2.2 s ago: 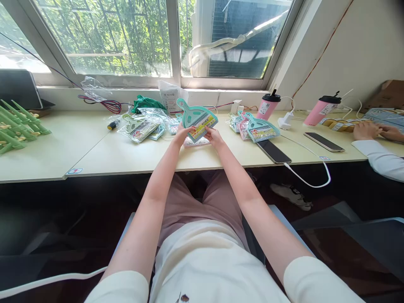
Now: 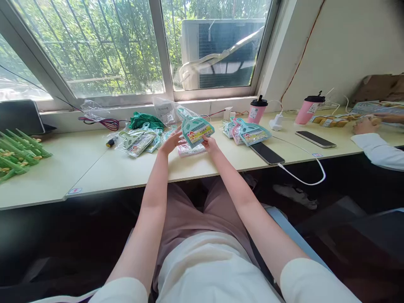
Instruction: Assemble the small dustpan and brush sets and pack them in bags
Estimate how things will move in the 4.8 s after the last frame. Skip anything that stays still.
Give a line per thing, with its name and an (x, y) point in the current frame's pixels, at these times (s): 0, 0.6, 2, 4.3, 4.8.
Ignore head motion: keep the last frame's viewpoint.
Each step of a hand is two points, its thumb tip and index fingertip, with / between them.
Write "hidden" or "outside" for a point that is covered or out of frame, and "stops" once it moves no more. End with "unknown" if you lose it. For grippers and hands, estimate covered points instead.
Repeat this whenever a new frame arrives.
teal dustpan and brush set: (196, 129) (199, 127) (203, 125) (190, 127) (193, 124)
clear plastic bag: (189, 118) (195, 119) (202, 119) (188, 122) (193, 121)
left hand: (182, 130)/(185, 123) (190, 134)/(187, 122) (192, 136)/(190, 126) (196, 111)/(205, 112) unknown
right hand: (200, 134)/(202, 132) (204, 133)/(206, 131) (207, 133)/(212, 134) (196, 131)/(198, 129) (199, 129)/(202, 128)

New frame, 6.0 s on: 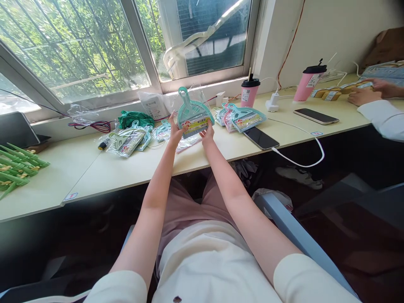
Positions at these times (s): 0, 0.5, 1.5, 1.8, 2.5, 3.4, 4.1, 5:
teal dustpan and brush set: (193, 116) (193, 117) (193, 117) (195, 116) (198, 114) (202, 112) (186, 117) (189, 117)
clear plastic bag: (193, 113) (192, 113) (190, 113) (193, 113) (197, 110) (202, 110) (186, 115) (189, 115)
left hand: (191, 126)/(174, 110) (190, 125)/(173, 109) (189, 125)/(177, 115) (189, 125)/(183, 117) (189, 120)/(189, 122) (195, 130)/(195, 141) (168, 120)/(181, 118) (188, 126)/(187, 126)
right hand: (208, 120)/(205, 123) (207, 122)/(205, 124) (197, 125)/(201, 120) (200, 125)/(204, 120) (200, 124)/(206, 120) (205, 120)/(210, 119) (193, 125)/(197, 120) (197, 125)/(198, 119)

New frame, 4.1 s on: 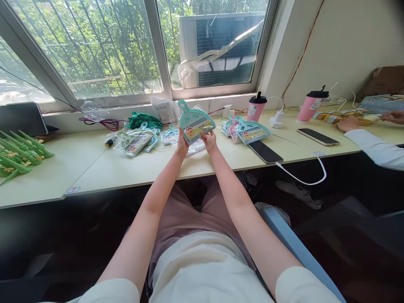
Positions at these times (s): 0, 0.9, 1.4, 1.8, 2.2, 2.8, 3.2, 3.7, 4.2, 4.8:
teal dustpan and brush set: (195, 124) (198, 124) (200, 123) (200, 124) (201, 124) (200, 125) (199, 126) (198, 125) (190, 124) (202, 130)
clear plastic bag: (195, 122) (198, 123) (199, 122) (200, 123) (200, 122) (200, 124) (199, 124) (198, 123) (190, 123) (202, 129)
left hand: (178, 125)/(190, 125) (196, 132)/(195, 132) (197, 133)/(194, 133) (196, 133)/(195, 134) (198, 134)/(196, 134) (199, 135)/(196, 134) (198, 135)/(195, 134) (197, 136)/(194, 134) (188, 134)/(184, 133) (195, 139)/(195, 137)
right hand: (200, 132)/(205, 128) (204, 133)/(206, 127) (205, 131)/(207, 127) (205, 132)/(207, 126) (205, 132)/(208, 126) (206, 134)/(207, 128) (206, 134)/(207, 129) (204, 135)/(207, 131) (215, 135)/(214, 128) (216, 139)/(215, 134)

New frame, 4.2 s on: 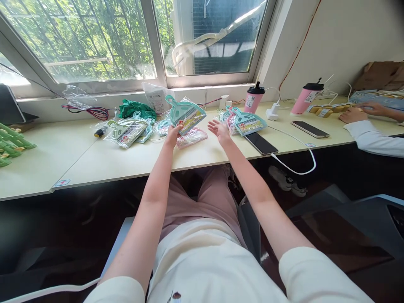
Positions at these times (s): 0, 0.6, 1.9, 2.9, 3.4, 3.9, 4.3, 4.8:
teal dustpan and brush set: (186, 114) (199, 121) (204, 119) (211, 120) (208, 119) (208, 118) (203, 120) (204, 117)
clear plastic bag: (186, 114) (199, 120) (204, 117) (211, 118) (209, 118) (208, 117) (203, 118) (204, 116)
left hand: (184, 125)/(180, 124) (192, 131)/(191, 128) (198, 133)/(195, 128) (207, 137)/(202, 123) (198, 127)/(197, 126) (202, 127)/(199, 125) (203, 129)/(196, 123) (202, 128)/(196, 123)
right hand: (212, 127)/(211, 119) (213, 131)/(213, 125) (216, 118)/(216, 118) unknown

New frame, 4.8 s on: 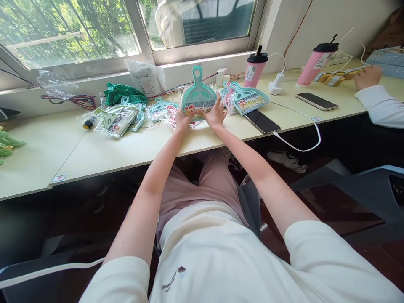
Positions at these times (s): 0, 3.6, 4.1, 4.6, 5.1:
pink dustpan: (175, 116) (164, 109) (162, 112) (163, 111) (155, 109)
small pink brush: hidden (168, 103) (165, 105) (165, 106) (155, 106)
clear plastic bag: (194, 122) (169, 109) (166, 111) (167, 110) (161, 109)
colorful label card: hidden (173, 118) (171, 119) (171, 118) (164, 116)
right hand: (196, 107)/(208, 97) (182, 119)/(178, 113) (182, 116)/(182, 118) (183, 114)/(182, 117) (184, 113)/(177, 109)

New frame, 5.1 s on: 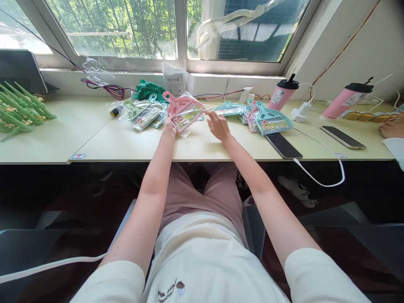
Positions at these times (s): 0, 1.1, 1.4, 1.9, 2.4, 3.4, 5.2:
pink dustpan: (185, 111) (196, 111) (194, 117) (201, 109) (205, 116) (195, 122) (202, 120)
small pink brush: (181, 108) (191, 106) (189, 114) (198, 104) (204, 115) (231, 112) (202, 113)
clear plastic bag: (186, 112) (193, 101) (162, 103) (140, 109) (136, 113) stops
colorful label card: (188, 119) (201, 117) (200, 121) (209, 113) (223, 127) (239, 133) (239, 133)
left hand: (173, 113)/(172, 108) (175, 104)/(184, 105) (149, 111)/(156, 109) (140, 85)/(133, 83) (193, 103)/(194, 112) (186, 108)/(186, 114) (202, 111)/(197, 112)
right hand: (207, 120)/(201, 115) (203, 117)/(208, 117) (202, 120)/(206, 118) (211, 115)/(213, 115) (226, 125)/(226, 124) (225, 98)/(227, 104) (208, 105)/(211, 102)

